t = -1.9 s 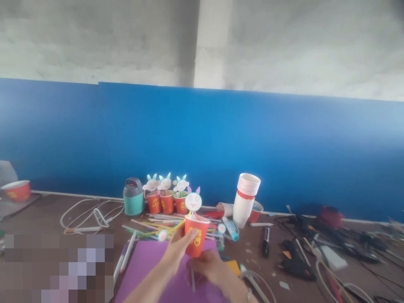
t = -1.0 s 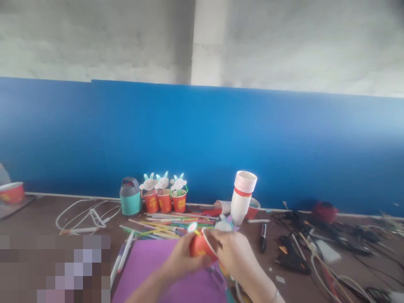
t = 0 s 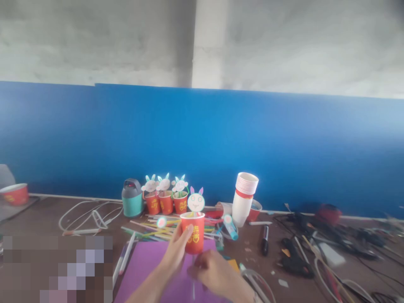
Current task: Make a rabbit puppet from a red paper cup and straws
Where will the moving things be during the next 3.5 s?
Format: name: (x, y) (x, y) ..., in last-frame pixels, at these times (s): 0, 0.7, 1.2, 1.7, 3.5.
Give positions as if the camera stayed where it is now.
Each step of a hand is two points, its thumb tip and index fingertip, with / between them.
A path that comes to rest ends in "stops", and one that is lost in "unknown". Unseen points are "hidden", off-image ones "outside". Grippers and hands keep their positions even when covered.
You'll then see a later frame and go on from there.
right hand: (196, 269)/(201, 287) (200, 260)/(196, 266) (198, 268)/(194, 278) (190, 266)/(188, 287) (191, 256)/(189, 273)

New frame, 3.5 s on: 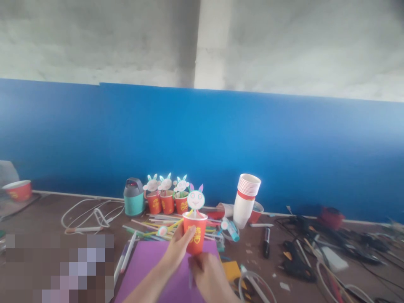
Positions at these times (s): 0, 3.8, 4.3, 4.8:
red paper cup rabbit puppet with purple ears: (195, 233) (203, 247) (203, 248) (205, 251)
left hand: (194, 226)/(195, 216) (200, 229)/(200, 227) (206, 239)/(205, 228) (208, 245)/(207, 231)
right hand: (192, 257)/(190, 274) (219, 223)/(211, 218) (224, 222)/(217, 215) (221, 219)/(213, 218)

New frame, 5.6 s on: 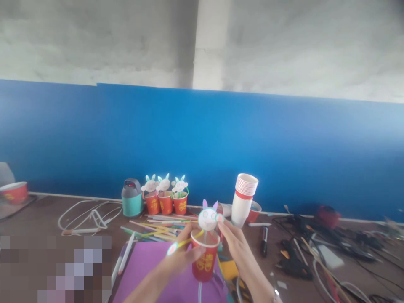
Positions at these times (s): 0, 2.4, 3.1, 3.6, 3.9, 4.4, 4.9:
red paper cup rabbit puppet with purple ears: (205, 254) (204, 257) (204, 255) (202, 256) (202, 258) (198, 259) (193, 251)
left hand: (206, 249)/(205, 233) (196, 226)/(198, 221) (194, 221)/(198, 214) (180, 216)/(189, 209) (188, 217)/(191, 210) (191, 220)/(190, 225) (183, 213)/(182, 207)

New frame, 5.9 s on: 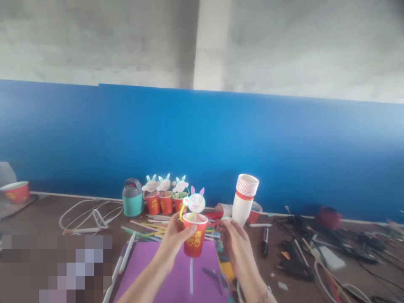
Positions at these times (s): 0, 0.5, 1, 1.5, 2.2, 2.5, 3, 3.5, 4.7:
red paper cup rabbit puppet with purple ears: (194, 236) (202, 247) (204, 250) (196, 236) (200, 246) (205, 255) (200, 260) (200, 265) (197, 240)
left hand: (196, 225)/(189, 211) (208, 244)/(202, 218) (211, 249)/(205, 221) (197, 227)/(194, 214) (204, 238)/(203, 223) (210, 250)/(209, 225) (193, 221)/(193, 222) (192, 222)/(191, 221) (199, 228)/(197, 211)
right hand: (225, 219)/(221, 220) (219, 219)/(216, 219) (219, 220)/(216, 221) (209, 228)/(205, 222) (221, 218)/(215, 216) (212, 224)/(208, 227) (208, 227)/(202, 229) (206, 227)/(200, 226) (209, 227)/(206, 221)

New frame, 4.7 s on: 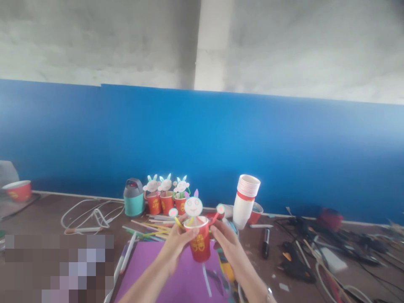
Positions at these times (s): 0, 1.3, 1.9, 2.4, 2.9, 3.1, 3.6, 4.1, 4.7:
red paper cup rabbit puppet with purple ears: (199, 240) (209, 221) (215, 217) (209, 223) (212, 224) (209, 226) (207, 241) (215, 254) (213, 253)
left hand: (201, 228)/(198, 211) (209, 255)/(208, 239) (211, 265)/(208, 268) (210, 248)/(209, 252) (201, 241)/(203, 232) (201, 234)/(200, 220) (203, 237)/(207, 231) (210, 250)/(217, 248) (208, 252)/(215, 246)
right hand: (210, 227)/(207, 221) (206, 230)/(209, 221) (212, 225)/(214, 220) (205, 234)/(209, 220) (205, 236)/(208, 225) (200, 239)/(204, 231) (227, 223)/(227, 224) (221, 226)/(219, 222) (221, 227)/(220, 228)

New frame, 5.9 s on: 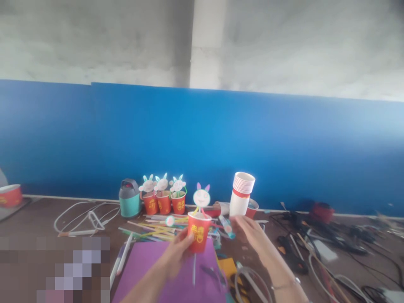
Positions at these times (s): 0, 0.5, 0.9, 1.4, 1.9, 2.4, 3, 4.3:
red paper cup rabbit puppet with purple ears: (198, 231) (186, 220) (185, 219) (185, 220) (185, 219) (191, 227) (194, 232) (194, 232)
black-handled scissors: (218, 279) (224, 280) (226, 281) (228, 283) (229, 273) (214, 254) (210, 255) (209, 259)
left hand: (195, 234)/(199, 228) (187, 224)/(188, 212) (185, 223)/(186, 212) (186, 223)/(188, 218) (185, 223)/(188, 217) (189, 230)/(194, 223) (191, 235)/(199, 227) (191, 235)/(198, 230)
right hand: (235, 217)/(230, 222) (247, 285)/(235, 279) unknown

